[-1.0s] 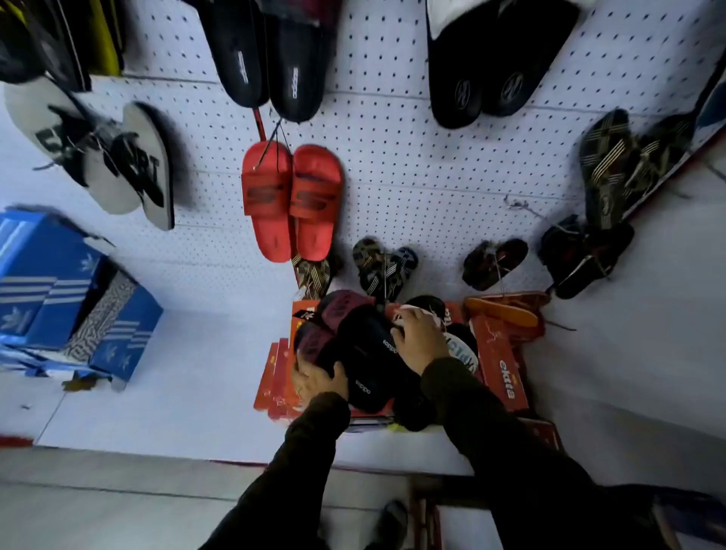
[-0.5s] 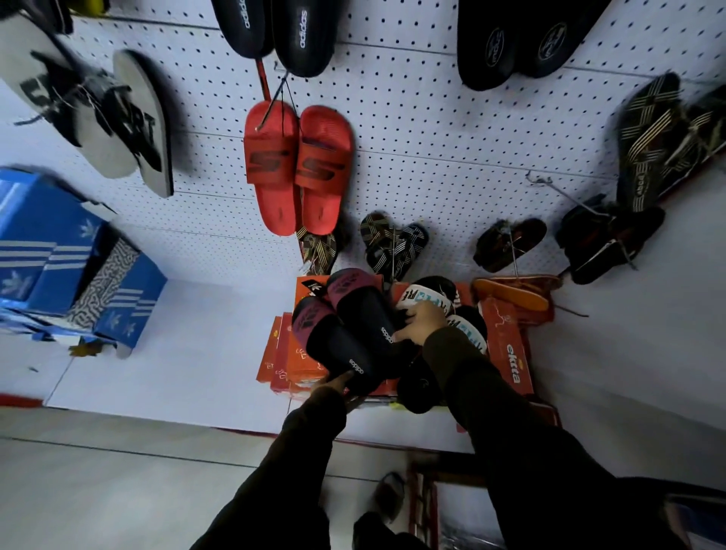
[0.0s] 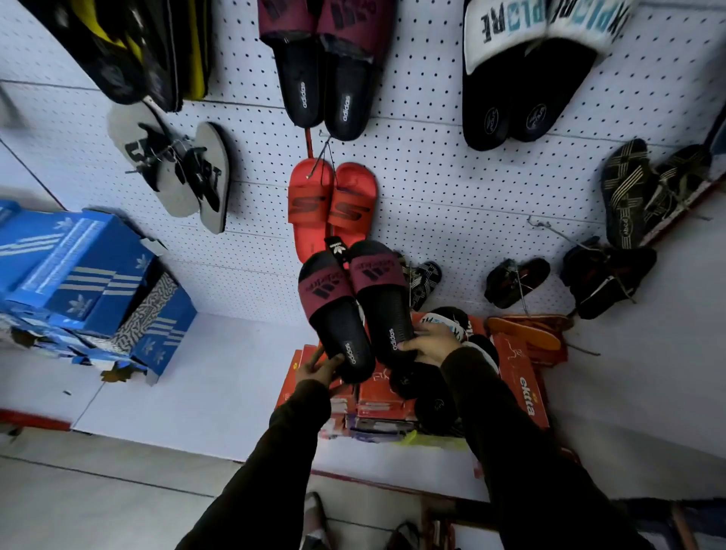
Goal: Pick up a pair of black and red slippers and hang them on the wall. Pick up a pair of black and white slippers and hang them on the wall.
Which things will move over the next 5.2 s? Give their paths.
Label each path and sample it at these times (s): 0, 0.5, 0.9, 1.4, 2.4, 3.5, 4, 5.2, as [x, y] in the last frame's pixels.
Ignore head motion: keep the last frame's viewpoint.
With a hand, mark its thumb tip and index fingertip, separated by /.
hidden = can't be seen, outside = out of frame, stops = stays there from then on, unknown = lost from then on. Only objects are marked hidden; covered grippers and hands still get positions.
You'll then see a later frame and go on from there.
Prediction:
black and maroon Adidas slides pair: [357, 306] [336, 172] outside [305, 43] stops
black and white Explore slides pair: [442, 365] [442, 365] [442, 365] [442, 365] [442, 365] [478, 308] [565, 138] [590, 21]
left hand: [345, 358]/[332, 346] [304, 242]/[288, 220] [255, 101]/[235, 75] [260, 114]/[248, 91] [387, 326]/[381, 317] [424, 346]/[418, 339] [467, 214]/[455, 201] [547, 59]/outside
right hand: [400, 352]/[402, 335] [381, 244]/[399, 219] [363, 107]/[387, 81] [343, 127]/[364, 108] [456, 347]/[458, 344] [483, 369]/[490, 352] [561, 234]/[583, 208] [617, 58]/[658, 1]

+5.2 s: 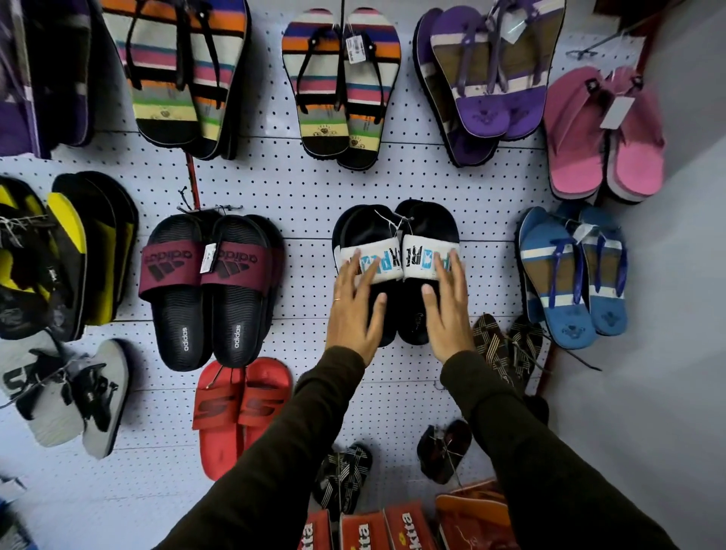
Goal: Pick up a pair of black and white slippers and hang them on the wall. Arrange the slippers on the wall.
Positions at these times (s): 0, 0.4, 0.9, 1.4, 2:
black and white Explore slides pair: [399, 270] [390, 269] [386, 270] [376, 272] [376, 272]
left hand: [380, 292]/[372, 258] [384, 288]/[377, 253] [315, 291]/[308, 255] [176, 297]/[167, 264] [190, 293]/[175, 257]
right hand: [428, 286]/[439, 254] [416, 280]/[423, 251] [359, 277]/[368, 252] [212, 299]/[217, 266] [220, 280]/[232, 244]

